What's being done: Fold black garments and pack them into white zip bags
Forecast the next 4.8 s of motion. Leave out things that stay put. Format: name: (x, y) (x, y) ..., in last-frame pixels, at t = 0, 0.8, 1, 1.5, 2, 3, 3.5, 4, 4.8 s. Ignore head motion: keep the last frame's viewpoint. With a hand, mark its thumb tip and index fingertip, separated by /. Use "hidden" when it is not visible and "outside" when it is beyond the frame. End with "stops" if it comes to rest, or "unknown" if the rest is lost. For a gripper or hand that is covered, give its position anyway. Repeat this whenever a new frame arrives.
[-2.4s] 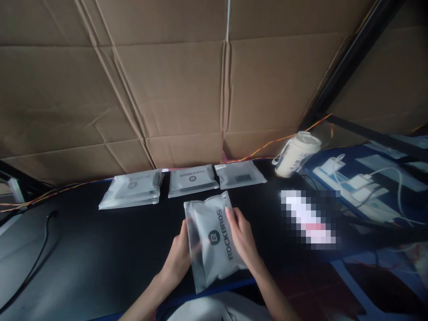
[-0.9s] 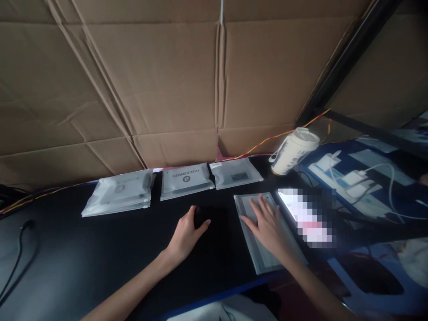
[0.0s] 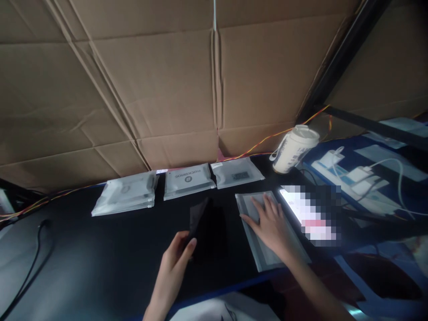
black fabric garment: (209, 230) (181, 240) (184, 239) (212, 244) (195, 249) (187, 243) (188, 234) (193, 226) (185, 249)
left hand: (195, 240)/(193, 237) (193, 248)/(192, 241) (205, 239)/(205, 236) (230, 240)/(232, 239) (133, 254)/(131, 256) (174, 254)/(172, 232) (160, 218)/(161, 209) (152, 210)/(154, 211) (134, 269)/(134, 267)
right hand: (244, 217)/(253, 198) (247, 217)/(253, 201) (247, 216)/(253, 201) (249, 216)/(254, 201) (249, 217)/(254, 202) (219, 236)/(212, 217) (217, 204)/(213, 198) (223, 188)/(224, 194) (240, 281)/(234, 274)

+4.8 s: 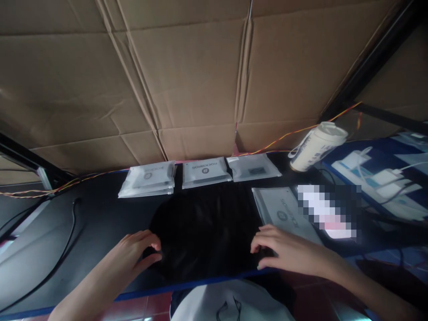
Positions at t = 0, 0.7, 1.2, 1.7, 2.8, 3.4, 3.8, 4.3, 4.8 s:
black fabric garment: (207, 232) (213, 230) (214, 229) (213, 228) (213, 231) (212, 233) (210, 238) (206, 241) (208, 241)
left hand: (163, 243)/(161, 243) (196, 230)/(196, 207) (203, 208)/(202, 196) (203, 211)/(200, 194) (219, 262)/(216, 222) (197, 236)/(198, 217) (156, 232)/(152, 228) (153, 223)/(153, 221) (154, 228)/(151, 221)
right hand: (260, 264)/(254, 258) (233, 222)/(232, 198) (226, 209)/(227, 188) (225, 210)/(228, 188) (228, 253)/(227, 214) (228, 259)/(222, 223) (176, 204)/(173, 194) (177, 200)/(173, 198) (174, 203)/(174, 202)

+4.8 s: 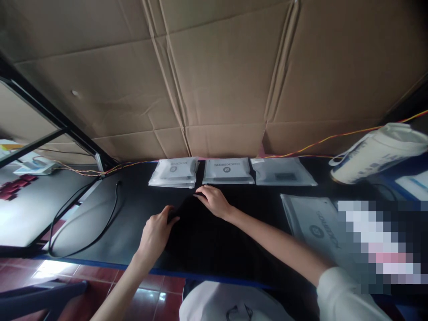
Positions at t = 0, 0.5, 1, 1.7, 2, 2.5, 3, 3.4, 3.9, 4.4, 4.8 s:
black fabric garment: (223, 239) (225, 238) (226, 238) (226, 237) (227, 235) (227, 233) (228, 234) (230, 233) (231, 219) (222, 216) (223, 215)
left hand: (175, 216)/(174, 210) (177, 235)/(174, 218) unknown
right hand: (195, 197)/(195, 196) (199, 194)/(197, 193) (194, 196)/(196, 196) (182, 228)/(186, 224) (185, 245)/(186, 232) (186, 260)/(182, 232) (214, 264)/(205, 234) (292, 312)/(270, 280) (289, 204)/(283, 200) (264, 186)/(265, 185) (263, 189)/(266, 189)

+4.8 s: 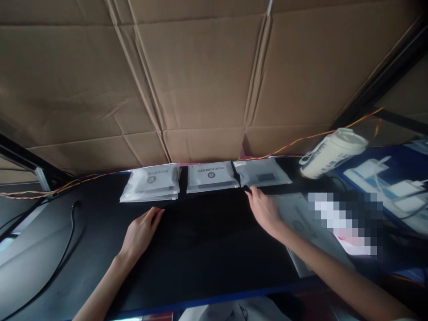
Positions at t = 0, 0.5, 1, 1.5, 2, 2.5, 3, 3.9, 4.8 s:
black fabric garment: (211, 225) (210, 227) (209, 225) (210, 227) (211, 221) (237, 220) (234, 220) (233, 222) (218, 217)
left hand: (162, 212)/(160, 217) (160, 223)/(155, 226) (154, 232)/(149, 227) (164, 226)/(155, 222) (164, 208)/(158, 200) (241, 201)/(243, 201) (235, 227)/(238, 215) (235, 231)/(240, 218) (203, 192)/(216, 197)
right hand: (249, 192)/(251, 192) (251, 193)/(252, 186) (253, 197)/(248, 187) (207, 237)/(213, 204) (211, 236)/(215, 208) (251, 201)/(245, 214) (254, 206)/(252, 208) (267, 219)/(275, 228) (231, 238)/(228, 221)

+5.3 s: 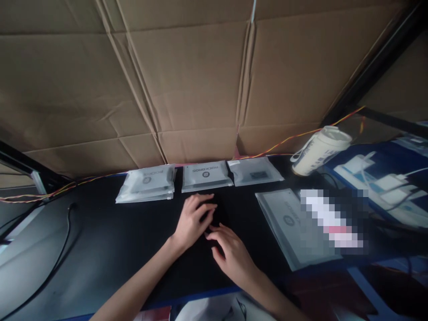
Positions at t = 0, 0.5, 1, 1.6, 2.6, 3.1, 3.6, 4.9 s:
frosted white ROCKBROS zip bag: (293, 227) (293, 227) (293, 227) (293, 227) (267, 219) (226, 219) (227, 218) (241, 222)
black fabric garment: (215, 219) (217, 220) (221, 221) (214, 228) (193, 222) (230, 258) (220, 266) (223, 253)
left hand: (210, 211)/(215, 207) (207, 216)/(220, 213) (210, 217)/(223, 209) (200, 232)/(211, 216) (194, 226)/(192, 215) (221, 265)/(238, 255) (214, 272)/(237, 265) (224, 246)/(238, 245)
right hand: (218, 247)/(206, 242) (224, 233)/(228, 235) (220, 226)/(228, 227) (224, 227)/(214, 227) (264, 234)/(253, 229) (228, 243)/(220, 240) (224, 225)/(219, 231) (221, 229)/(218, 234)

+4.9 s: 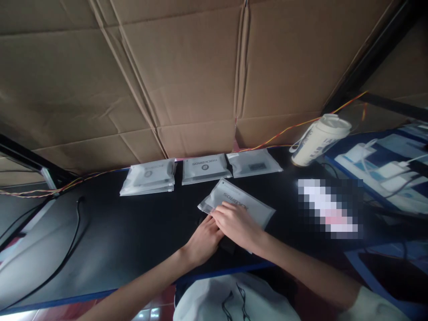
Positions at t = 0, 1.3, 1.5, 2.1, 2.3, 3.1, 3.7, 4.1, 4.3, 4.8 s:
frosted white ROCKBROS zip bag: (238, 210) (235, 235) (238, 233) (240, 218) (240, 221) (241, 222) (239, 225) (239, 226) (240, 228) (237, 225)
left hand: (222, 233)/(235, 232) (208, 204)/(209, 205) (211, 201)/(208, 198) (226, 225)/(223, 230) (231, 246)/(227, 256) (238, 265)/(237, 280) (211, 229)/(210, 235) (204, 187)/(206, 183) (205, 182)/(210, 180) (192, 152)/(195, 153)
right hand: (218, 217)/(216, 221) (207, 203)/(203, 206) (211, 195)/(209, 197) (215, 185)/(215, 190) (214, 189)/(214, 193) (214, 192)/(214, 192) (219, 220)/(227, 196) (221, 227)/(222, 200) (221, 242)/(219, 211) (222, 259)/(224, 227)

